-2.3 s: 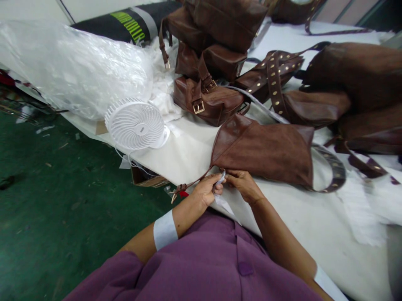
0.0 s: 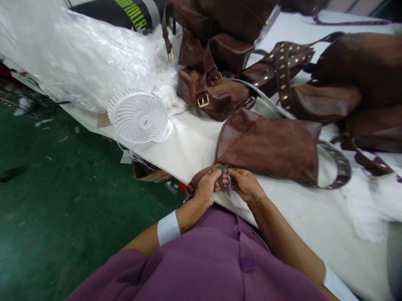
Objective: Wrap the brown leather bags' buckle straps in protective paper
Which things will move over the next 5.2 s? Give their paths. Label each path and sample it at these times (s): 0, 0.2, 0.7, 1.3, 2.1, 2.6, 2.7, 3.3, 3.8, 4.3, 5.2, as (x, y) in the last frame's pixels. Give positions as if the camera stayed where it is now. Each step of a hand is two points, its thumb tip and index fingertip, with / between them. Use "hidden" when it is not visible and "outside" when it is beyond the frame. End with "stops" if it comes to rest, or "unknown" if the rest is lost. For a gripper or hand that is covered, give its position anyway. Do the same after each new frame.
white protective paper strip: (231, 190) (235, 191) (236, 188) (237, 189) (237, 186) (230, 179) (229, 177) (227, 175) (229, 177) (232, 180) (239, 198)
left hand: (223, 172)/(223, 174) (225, 172)/(221, 175) (224, 169)/(220, 174) (218, 169)/(217, 171) (222, 172)/(215, 165) (223, 171)/(213, 162) (226, 171)/(214, 161) (230, 173)/(215, 157) (227, 179)/(222, 159) (233, 172)/(227, 172) (234, 172)/(227, 174)
right hand: (225, 171)/(225, 173) (225, 171)/(226, 173) (227, 170)/(227, 173) (229, 171)/(227, 171) (229, 171)/(229, 174) (228, 170)/(229, 175) (229, 170)/(229, 176) (229, 173)/(227, 176) (231, 174)/(228, 177) (229, 175)/(232, 178) (239, 173)/(235, 171)

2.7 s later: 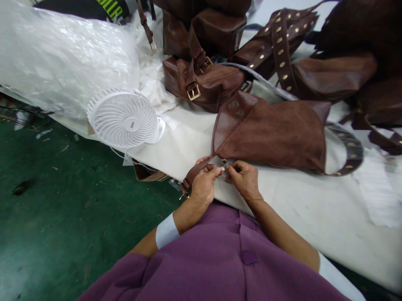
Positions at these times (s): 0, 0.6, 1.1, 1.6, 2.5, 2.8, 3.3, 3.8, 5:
white protective paper strip: (227, 174) (225, 172) (227, 174) (231, 177) (240, 195) (247, 204) (252, 207) (234, 170) (230, 170)
left hand: (222, 168)/(210, 158) (228, 170)/(211, 154) (225, 177)/(218, 155) (231, 169)/(225, 168) (232, 168)/(225, 171) (232, 168)/(228, 169) (236, 170)/(232, 170) (237, 173)/(230, 171) (231, 172)/(227, 175)
right hand: (227, 166)/(228, 172) (227, 169)/(225, 172) (229, 170)/(227, 173) (227, 171)/(231, 174) (238, 168)/(234, 167) (237, 168)/(236, 169) (233, 170)/(234, 175) (235, 171)/(235, 169) (233, 170)/(234, 175)

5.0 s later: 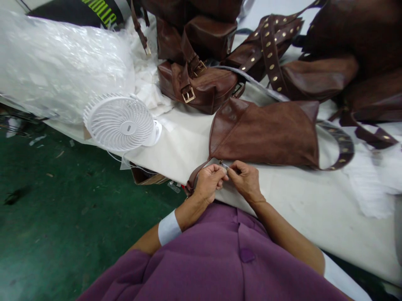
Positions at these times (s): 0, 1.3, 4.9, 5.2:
brown leather bag with studded strap: (265, 134) (264, 137) outside outside
brown leather bag with studded strap: hidden hidden (254, 46) (285, 57)
left hand: (227, 171)/(223, 174) (207, 165)/(206, 160) (229, 31)/(223, 42) (247, 66)/(245, 53)
right hand: (229, 169)/(230, 174) (225, 166)/(225, 174) (273, 70)/(264, 48) (386, 75)/(354, 75)

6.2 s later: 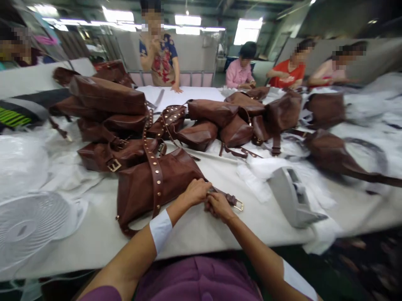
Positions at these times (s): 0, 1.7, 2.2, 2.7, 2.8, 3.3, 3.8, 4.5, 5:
white protective paper strip: hidden (230, 196) (206, 188) (204, 198) (204, 198) (205, 196) (237, 203) (214, 212) (213, 209)
left hand: (209, 193)/(213, 190) (229, 181)/(228, 183) (211, 190)/(211, 188) (206, 199)/(208, 197) (205, 199)/(207, 197) (205, 199)/(209, 191) (196, 188)/(196, 184) (208, 186)/(206, 188) (207, 184)/(203, 187)

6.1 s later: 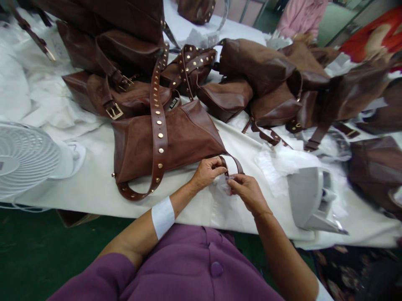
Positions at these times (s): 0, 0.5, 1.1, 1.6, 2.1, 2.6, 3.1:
brown leather bag with studded strap: (166, 140) (169, 141) (177, 143) (169, 150) stops
white protective paper strip: (223, 191) (223, 193) (224, 196) (221, 190) (225, 193) (220, 194) (216, 184)
left hand: (227, 169)/(225, 171) (225, 169)/(225, 170) (230, 170)/(229, 170) (225, 168)/(218, 170) (228, 168)/(219, 171) (224, 167)/(222, 168) (221, 170)/(215, 172)
right hand: (228, 181)/(224, 180) (229, 181)/(225, 183) (232, 181)/(227, 180) (229, 177)/(222, 183) (225, 183)/(221, 181) (225, 172)/(221, 173) (218, 166)/(218, 168)

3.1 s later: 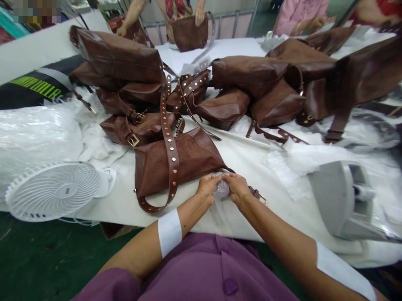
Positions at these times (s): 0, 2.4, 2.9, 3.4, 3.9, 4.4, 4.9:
white protective paper strip: (222, 191) (230, 195) (220, 197) (221, 191) (220, 188) (223, 182) (222, 180)
left hand: (224, 177)/(219, 179) (217, 165)/(219, 167) (219, 167)/(216, 170) (218, 170)/(214, 172) (215, 168)/(213, 171) (217, 167)/(220, 165) (218, 171)/(226, 166)
right hand: (222, 174)/(223, 175) (217, 170)/(218, 170) (221, 170)/(222, 170) (213, 168)/(216, 170) (216, 167)/(218, 165) (216, 167)/(219, 167) (216, 163)/(221, 164)

